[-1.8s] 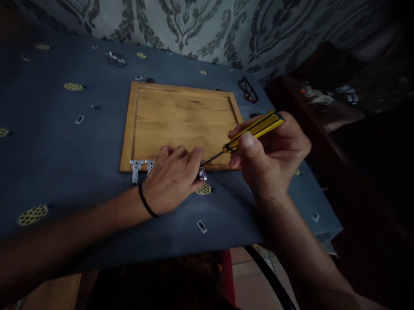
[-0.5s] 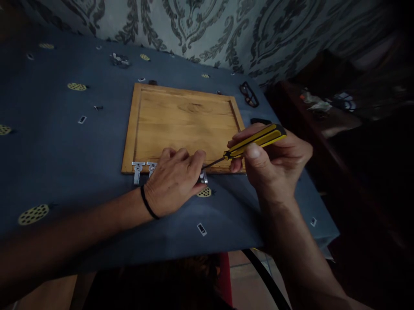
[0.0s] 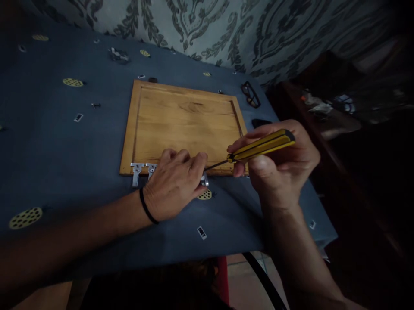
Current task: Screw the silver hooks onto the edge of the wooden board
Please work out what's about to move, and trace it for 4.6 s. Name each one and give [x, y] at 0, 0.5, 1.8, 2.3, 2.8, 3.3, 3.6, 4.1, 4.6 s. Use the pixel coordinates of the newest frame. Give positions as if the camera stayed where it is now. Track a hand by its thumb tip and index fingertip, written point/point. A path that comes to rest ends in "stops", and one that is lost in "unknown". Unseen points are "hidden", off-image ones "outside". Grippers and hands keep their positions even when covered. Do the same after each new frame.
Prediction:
yellow and black screwdriver: [254, 150] [252, 151] [258, 152] [261, 147] [252, 149] [251, 149] [251, 153] [259, 144] [253, 146]
right hand: [249, 157]/[252, 135] [253, 155]/[250, 132] [253, 153]/[264, 150] [256, 145]/[269, 142] [241, 151]/[258, 143] [244, 152]/[244, 139] [235, 158]/[248, 151] [259, 138]/[267, 140] [244, 143]/[257, 148]

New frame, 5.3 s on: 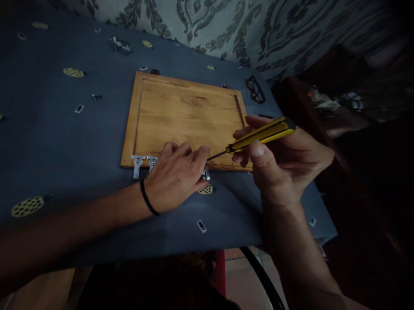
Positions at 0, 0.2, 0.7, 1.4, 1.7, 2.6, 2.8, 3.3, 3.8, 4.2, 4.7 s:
yellow and black screwdriver: [254, 139] [253, 141] [269, 138] [258, 142] [253, 140] [257, 146] [256, 146] [257, 147] [278, 137] [258, 140] [256, 145]
right hand: [245, 143]/[254, 119] [236, 148]/[245, 138] [261, 135]/[272, 141] [241, 145]/[256, 142] [239, 146]/[249, 128] [239, 150]/[253, 148] [245, 148]/[253, 140] [239, 151]/[255, 149] [273, 132]/[274, 128] [249, 138]/[256, 132] [240, 148]/[255, 143]

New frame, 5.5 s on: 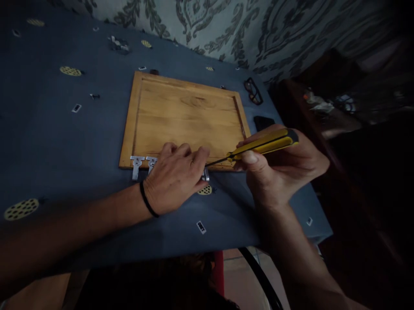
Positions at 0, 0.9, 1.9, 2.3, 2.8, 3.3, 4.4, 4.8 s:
yellow and black screwdriver: [256, 147] [255, 143] [309, 130] [264, 135] [266, 138] [270, 137] [265, 141] [261, 144]
right hand: [240, 150]/[244, 152] [242, 144]/[244, 144] [326, 114]/[300, 130] [270, 125]/[261, 134] [269, 129]/[262, 133] [278, 127]/[265, 132] [269, 132]/[257, 139] [258, 139]/[249, 138]

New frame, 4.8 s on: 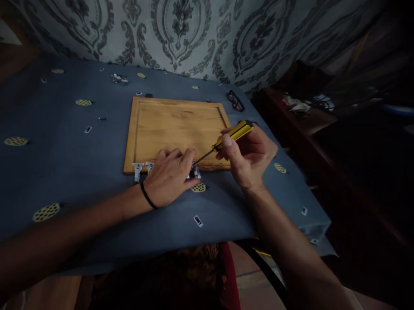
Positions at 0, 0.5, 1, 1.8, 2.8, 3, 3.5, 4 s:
yellow and black screwdriver: [227, 140] [223, 138] [224, 139] [226, 136] [224, 141] [239, 133] [224, 138] [222, 139]
right hand: [222, 136]/[220, 138] [217, 139]/[217, 138] [214, 138]/[226, 142] [215, 135]/[226, 141] [210, 143]/[221, 145] [229, 133]/[233, 137] [211, 139]/[223, 145] [209, 142]/[211, 139]

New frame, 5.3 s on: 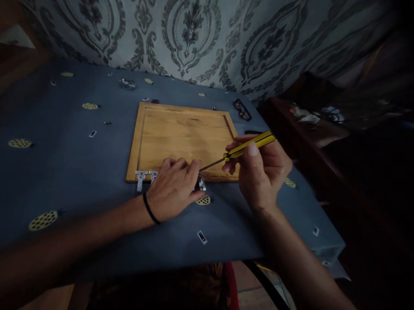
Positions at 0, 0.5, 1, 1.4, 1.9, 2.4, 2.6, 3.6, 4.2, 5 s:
yellow and black screwdriver: [241, 150] [239, 151] [238, 151] [236, 153] [234, 155] [239, 158] [259, 149] [234, 157] [238, 157] [238, 154]
right hand: [248, 145]/[237, 140] [239, 147]/[233, 144] [234, 148]/[230, 146] [232, 152]/[228, 147] [229, 156]/[226, 145] [234, 156]/[236, 155] [263, 143]/[256, 145] [223, 161]/[226, 149] [226, 156]/[233, 153] [228, 151]/[231, 153]

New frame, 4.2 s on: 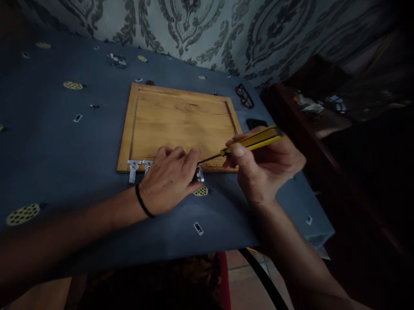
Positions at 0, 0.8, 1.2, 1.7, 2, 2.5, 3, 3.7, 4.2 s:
yellow and black screwdriver: [243, 145] [244, 141] [240, 143] [240, 142] [263, 133] [242, 139] [240, 138] [239, 147] [240, 145]
right hand: [230, 143]/[237, 140] [233, 137]/[234, 140] [223, 147]/[228, 143] [221, 146]/[233, 149] [257, 128]/[256, 137] [229, 141]/[244, 127] [228, 138]/[242, 127] [219, 153]/[239, 146] [222, 150]/[226, 144]

